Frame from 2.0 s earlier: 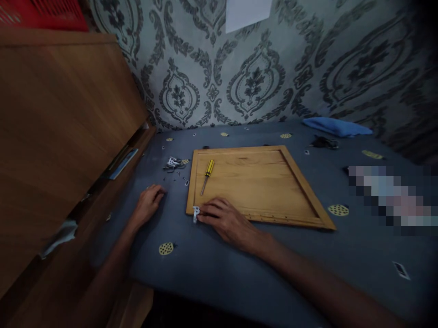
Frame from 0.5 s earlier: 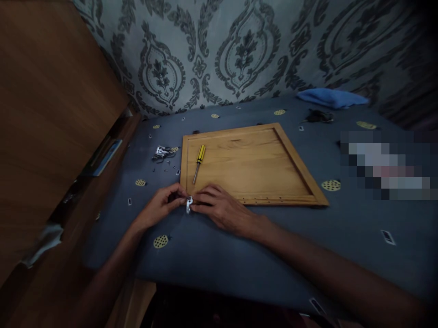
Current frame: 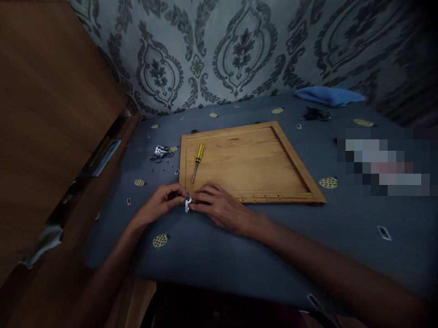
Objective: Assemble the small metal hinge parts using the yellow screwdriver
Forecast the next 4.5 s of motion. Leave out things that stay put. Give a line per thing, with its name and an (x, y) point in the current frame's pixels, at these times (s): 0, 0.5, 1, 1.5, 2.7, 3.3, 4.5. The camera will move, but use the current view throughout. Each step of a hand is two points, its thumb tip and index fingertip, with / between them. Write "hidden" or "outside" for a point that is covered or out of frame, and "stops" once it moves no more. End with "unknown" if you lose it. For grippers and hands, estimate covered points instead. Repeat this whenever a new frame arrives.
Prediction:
left hand: (189, 199)/(187, 200) (191, 199)/(189, 200) (191, 196)/(190, 199) (182, 208)/(188, 198) (189, 211)/(192, 196) stops
right hand: (200, 206)/(186, 209) (200, 207)/(186, 209) (200, 206)/(187, 209) (199, 207)/(187, 209) (204, 221)/(200, 221) (214, 210)/(207, 210) (193, 199)/(194, 202)

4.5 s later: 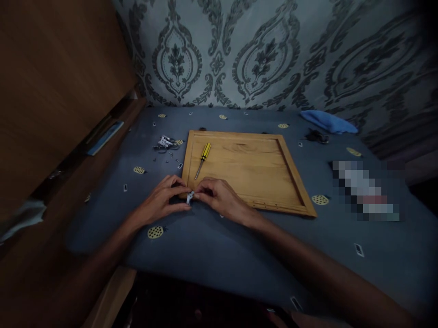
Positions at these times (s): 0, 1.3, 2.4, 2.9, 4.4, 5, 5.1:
yellow and black screwdriver: (204, 156) (204, 156) hidden (221, 175) (203, 179) (194, 168) (194, 169)

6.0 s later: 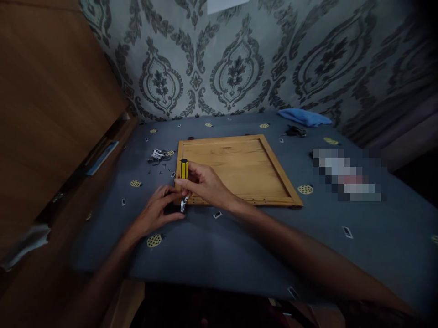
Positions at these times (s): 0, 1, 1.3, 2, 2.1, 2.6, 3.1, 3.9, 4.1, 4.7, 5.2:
yellow and black screwdriver: (184, 175) (184, 175) (181, 175) (183, 175) (183, 176) (181, 176) (180, 179) (178, 182) (177, 182) (170, 183) (176, 180)
left hand: (185, 214)/(186, 196) (178, 220)/(186, 205) (177, 218)/(186, 205) (176, 216)/(186, 206) stops
right hand: (173, 182)/(181, 181) (170, 182)/(182, 181) (173, 179)/(182, 184) (176, 181)/(182, 182) (175, 182)/(183, 184) (175, 182)/(178, 184) (171, 187)/(180, 186) (167, 188)/(179, 188) (165, 189)/(175, 185) (152, 190)/(172, 186) (159, 182)/(178, 180)

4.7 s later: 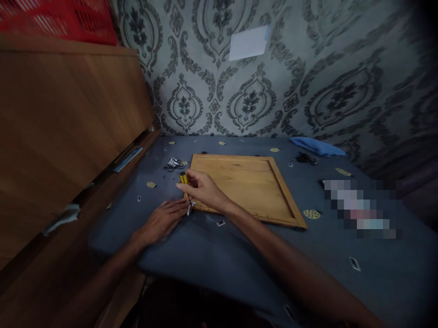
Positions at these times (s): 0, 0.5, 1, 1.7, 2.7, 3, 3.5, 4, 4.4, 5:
yellow and black screwdriver: (185, 183) (191, 182) (186, 183) (191, 180) (210, 182) (208, 183) (195, 184) (206, 181) (203, 182) (188, 177)
right hand: (172, 185)/(186, 186) (177, 180)/(191, 183) (178, 184)/(186, 188) (178, 182)/(192, 183) (202, 175)/(211, 183) (198, 178)/(208, 185) (188, 183)/(200, 190) (196, 175)/(206, 183) (193, 178)/(204, 186) (175, 178)/(189, 181)

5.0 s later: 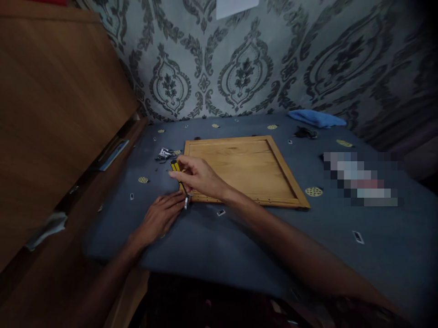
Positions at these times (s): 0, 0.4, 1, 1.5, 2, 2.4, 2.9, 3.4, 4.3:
yellow and black screwdriver: (178, 171) (178, 172) (182, 170) (177, 174) (196, 170) (194, 171) (190, 176) (190, 175) (192, 173)
right hand: (163, 175)/(180, 175) (168, 174)/(177, 174) (169, 172)/(181, 168) (165, 175)/(175, 175) (185, 165)/(195, 170) (186, 168)/(194, 172) (181, 175)/(187, 178) (181, 175)/(189, 179) (182, 173)/(186, 173)

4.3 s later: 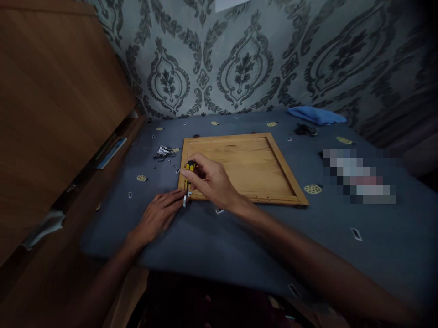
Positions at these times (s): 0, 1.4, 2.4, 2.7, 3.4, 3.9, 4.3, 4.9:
yellow and black screwdriver: (190, 170) (180, 169) (174, 173) (183, 165) (182, 168) (183, 168) (184, 167) (181, 172)
right hand: (180, 171)/(184, 170) (173, 168)/(172, 166) (164, 177)/(169, 174) (171, 164)/(180, 164) (173, 166)/(180, 166) (175, 168)/(180, 166) (175, 166)/(179, 165) (172, 172)/(180, 173)

